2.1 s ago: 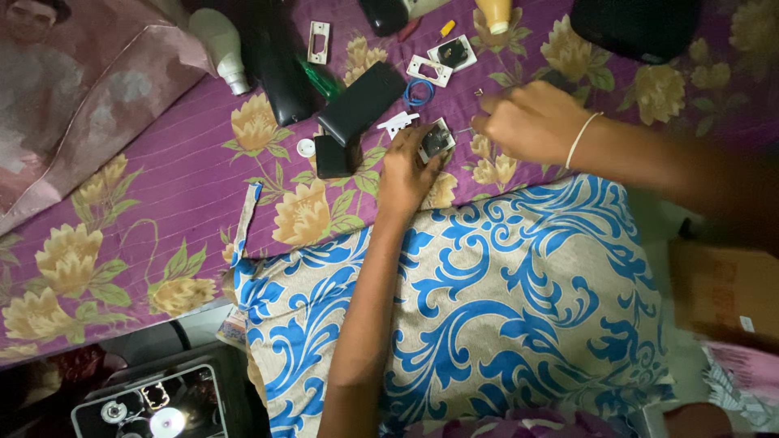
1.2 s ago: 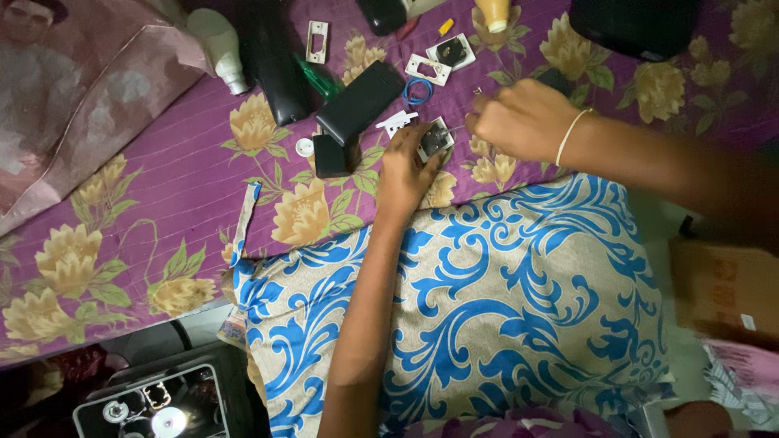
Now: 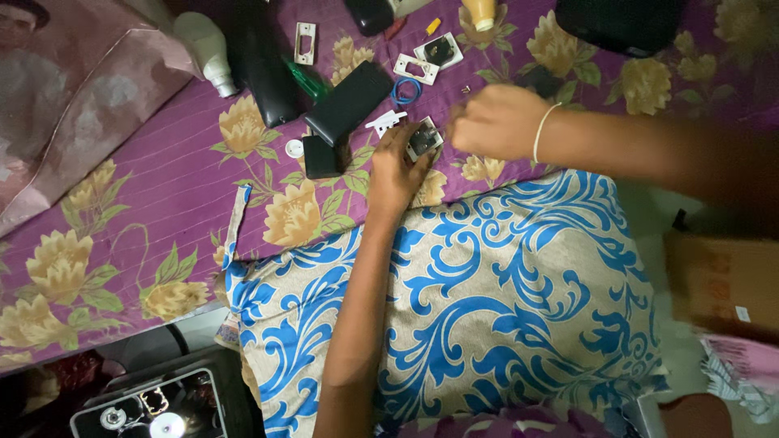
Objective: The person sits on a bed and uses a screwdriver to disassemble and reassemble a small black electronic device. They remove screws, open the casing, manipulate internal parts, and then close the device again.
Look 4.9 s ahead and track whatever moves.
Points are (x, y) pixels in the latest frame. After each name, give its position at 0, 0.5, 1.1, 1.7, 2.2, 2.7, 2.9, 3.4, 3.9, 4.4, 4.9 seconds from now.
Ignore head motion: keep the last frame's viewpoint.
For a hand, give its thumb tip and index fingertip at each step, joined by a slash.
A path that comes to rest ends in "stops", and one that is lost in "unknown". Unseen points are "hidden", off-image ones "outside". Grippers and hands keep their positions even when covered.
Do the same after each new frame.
white and black electrical switch module: (424, 139) (423, 140) (424, 141) (414, 138) (406, 147) (386, 130) (386, 128) (385, 124) (387, 125) stops
yellow-handled screwdriver: hidden hidden (460, 129) (491, 139) (469, 156) (451, 158) (447, 155) (443, 151) (443, 150) stops
left hand: (428, 156)/(418, 125) (427, 159)/(417, 126) (430, 156)/(418, 125) (419, 154)/(410, 121) (407, 146)/(393, 142) (398, 137)/(376, 130) (399, 137)/(384, 106) (397, 134)/(385, 108) stops
right hand: (468, 143)/(468, 136) (463, 141)/(461, 135) (465, 131)/(469, 134) (493, 139)/(493, 144) (470, 174)/(465, 142) (452, 169)/(446, 148) (450, 166)/(444, 145) (450, 164)/(444, 145) stops

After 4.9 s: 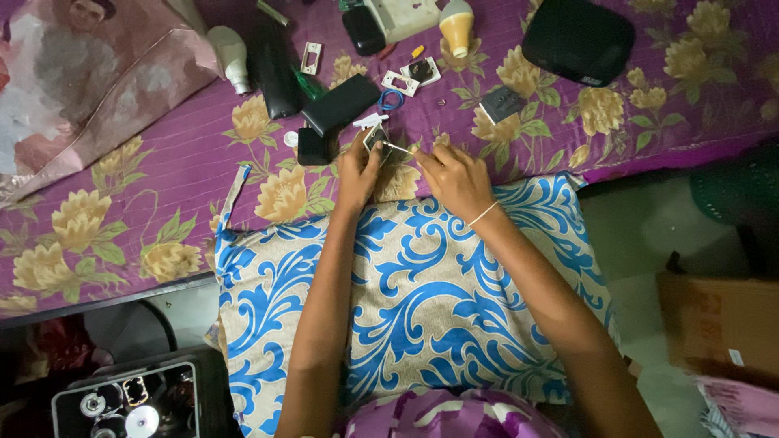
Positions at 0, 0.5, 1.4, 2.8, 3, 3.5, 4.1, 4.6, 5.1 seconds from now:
yellow-handled screwdriver: (416, 155) (413, 152) (415, 151) (414, 150) (415, 150) (419, 152) (420, 158) (419, 169) (407, 177)
right hand: (422, 167)/(416, 152) (425, 165)/(413, 148) (425, 164)/(419, 151) (431, 162)/(419, 142) (433, 160)/(421, 142) (426, 161)/(421, 149) (422, 159)/(420, 161) (426, 165)/(423, 170) (414, 178)/(400, 175)

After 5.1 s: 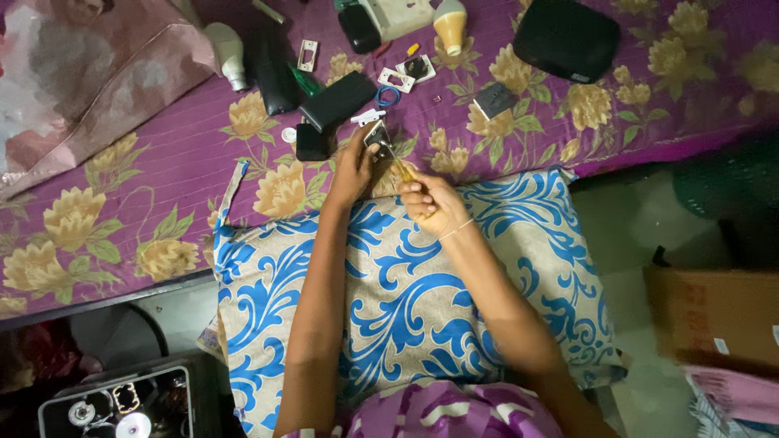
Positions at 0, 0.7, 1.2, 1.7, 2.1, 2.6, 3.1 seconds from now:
white and black electrical switch module: (377, 139) (401, 134) (466, 99) stops
yellow-handled screwdriver: (404, 173) (475, 155) (482, 143) (447, 147) (440, 126) (419, 160) (410, 169)
black rectangular power bank: (338, 101) (338, 101) (326, 117) (337, 102) (356, 123) (352, 132) (358, 124)
left hand: (376, 147)/(375, 123) (396, 125)/(388, 125) (373, 100)/(365, 80) (330, 90)/(344, 100) (340, 123)/(358, 120) (345, 131)/(349, 116) (339, 127)/(353, 111)
right hand: (411, 174)/(398, 171) (482, 134)/(470, 133) (473, 155)/(485, 138) (446, 166)/(445, 144) (447, 147)/(444, 118) (421, 167)/(418, 148) (413, 179)/(414, 162)

